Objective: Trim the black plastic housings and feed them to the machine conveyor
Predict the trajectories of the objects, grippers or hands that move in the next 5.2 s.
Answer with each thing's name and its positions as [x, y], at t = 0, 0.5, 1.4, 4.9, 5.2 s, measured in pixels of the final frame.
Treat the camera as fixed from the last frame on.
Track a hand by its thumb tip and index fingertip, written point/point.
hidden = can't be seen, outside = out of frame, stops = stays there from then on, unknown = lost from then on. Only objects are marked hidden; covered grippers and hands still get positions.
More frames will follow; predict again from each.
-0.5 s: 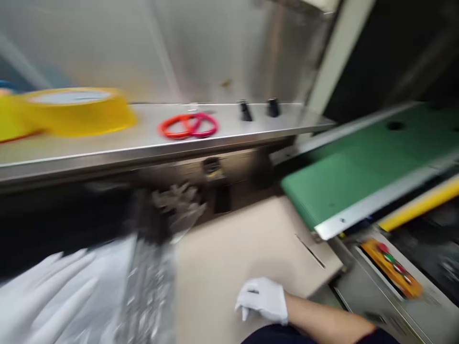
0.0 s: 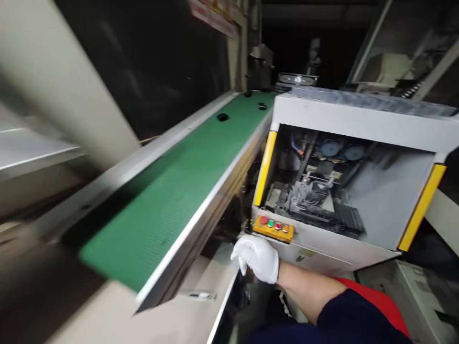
black plastic housing: hidden [314, 159] [314, 160] outside outside
black plastic housing: hidden [341, 164] [339, 168] outside outside
black plastic housing: [222, 117] [222, 117] hidden [184, 240] outside
right hand: [235, 248]/[233, 261] [340, 171]/[349, 165] [328, 170]/[330, 169] [175, 239]/[166, 242] outside

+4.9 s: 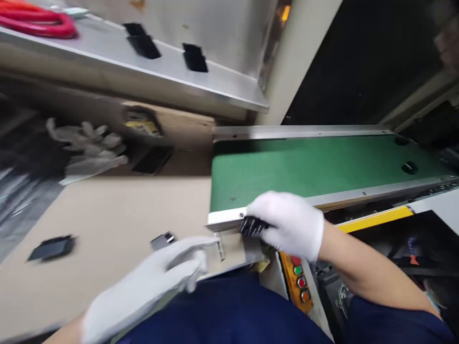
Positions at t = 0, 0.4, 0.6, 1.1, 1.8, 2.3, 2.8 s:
black plastic housing: [255, 226] [143, 291] [83, 319] outside [59, 337] outside outside
silver utility knife: [219, 247] [219, 247] [219, 247] [205, 238] [204, 243] stops
left hand: [198, 263]/[211, 248] [141, 275]/[158, 283] [87, 303]/[119, 290] outside/[38, 332] outside/[83, 318] outside outside/[54, 337]
right hand: [256, 225]/[250, 219] [150, 302]/[131, 289] [181, 264]/[172, 249] [207, 244]/[209, 243] [89, 318]/[105, 320] [86, 305]/[90, 330] [103, 312]/outside

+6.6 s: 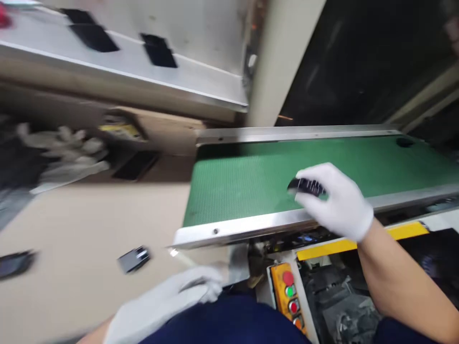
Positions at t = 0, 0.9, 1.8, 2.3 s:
black plastic housing: [307, 186] outside outside outside
silver utility knife: [184, 257] [172, 253] outside hidden
left hand: [201, 298]/[218, 295] outside outside outside
right hand: [298, 194]/[296, 186] [173, 263]/[174, 256] outside outside

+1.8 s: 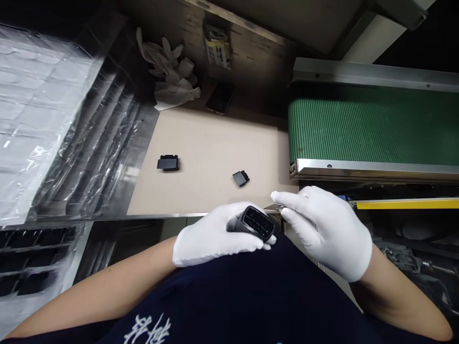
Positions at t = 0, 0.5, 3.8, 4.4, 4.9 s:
black plastic housing: [256, 224] [250, 225] outside stops
silver utility knife: [278, 204] hidden hidden hidden [275, 192]
right hand: [285, 210]/[273, 199] [278, 224]/[261, 205] outside outside outside

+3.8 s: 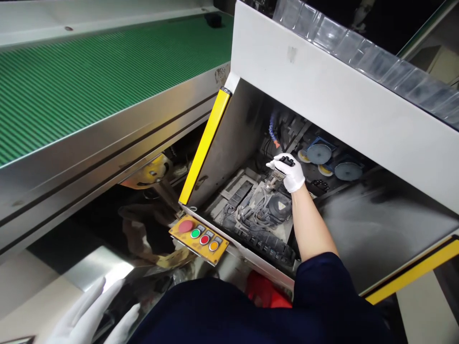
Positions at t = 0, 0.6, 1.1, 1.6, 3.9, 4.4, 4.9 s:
right hand: [275, 161]/[277, 159] [274, 161]/[278, 158] [276, 158]/[277, 159] [191, 248]/[195, 238] unknown

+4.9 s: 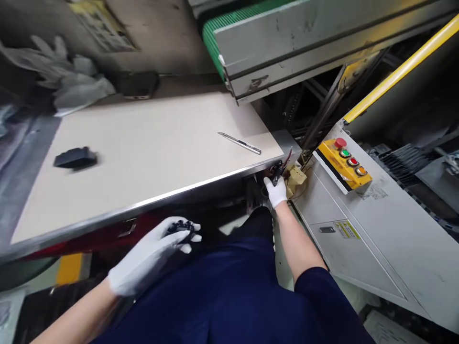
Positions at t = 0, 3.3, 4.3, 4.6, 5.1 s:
black plastic housing: [182, 228] hidden [134, 221] [131, 221] [139, 222]
black air gun with bent nozzle: [276, 173] [226, 225] [215, 209] [208, 213] [187, 221]
left hand: [191, 229]/[189, 221] [179, 223]/[180, 219] [168, 229]/[187, 218] [167, 228]/[187, 220] [178, 230]/[191, 224]
right hand: [267, 178]/[272, 175] [225, 234]/[227, 232] [213, 225]/[208, 223] [205, 227]/[200, 227] [193, 233]/[180, 224]

